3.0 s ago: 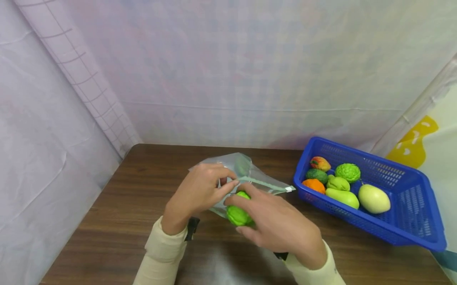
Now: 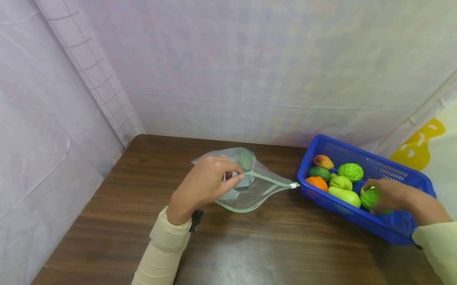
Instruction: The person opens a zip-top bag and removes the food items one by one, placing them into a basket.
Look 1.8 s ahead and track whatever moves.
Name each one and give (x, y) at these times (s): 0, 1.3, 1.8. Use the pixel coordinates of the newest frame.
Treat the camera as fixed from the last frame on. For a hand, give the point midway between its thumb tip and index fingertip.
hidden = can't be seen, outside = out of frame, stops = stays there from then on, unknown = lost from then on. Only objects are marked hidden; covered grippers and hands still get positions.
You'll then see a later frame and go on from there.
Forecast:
light green toy cabbage: (373, 199) hidden (373, 214)

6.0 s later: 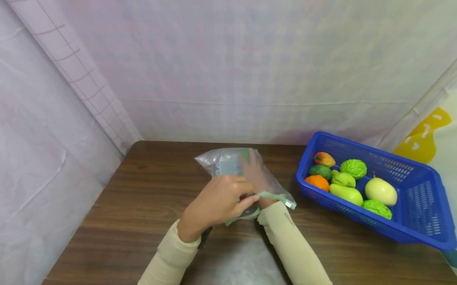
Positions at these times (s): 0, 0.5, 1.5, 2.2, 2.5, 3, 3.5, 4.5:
smooth dark green toy fruit: (248, 157) (249, 161) (245, 171) hidden hidden hidden (232, 201) (237, 210)
left hand: (255, 199) (256, 199) (254, 197) (247, 194) (245, 191) (245, 184) (239, 181) (234, 178)
right hand: (239, 163) (245, 164) (237, 177) (235, 188) (231, 192) (224, 195) (226, 204) (224, 210)

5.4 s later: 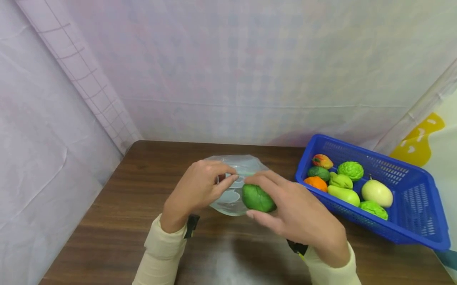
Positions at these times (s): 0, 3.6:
smooth dark green toy fruit: (258, 197) (398, 190)

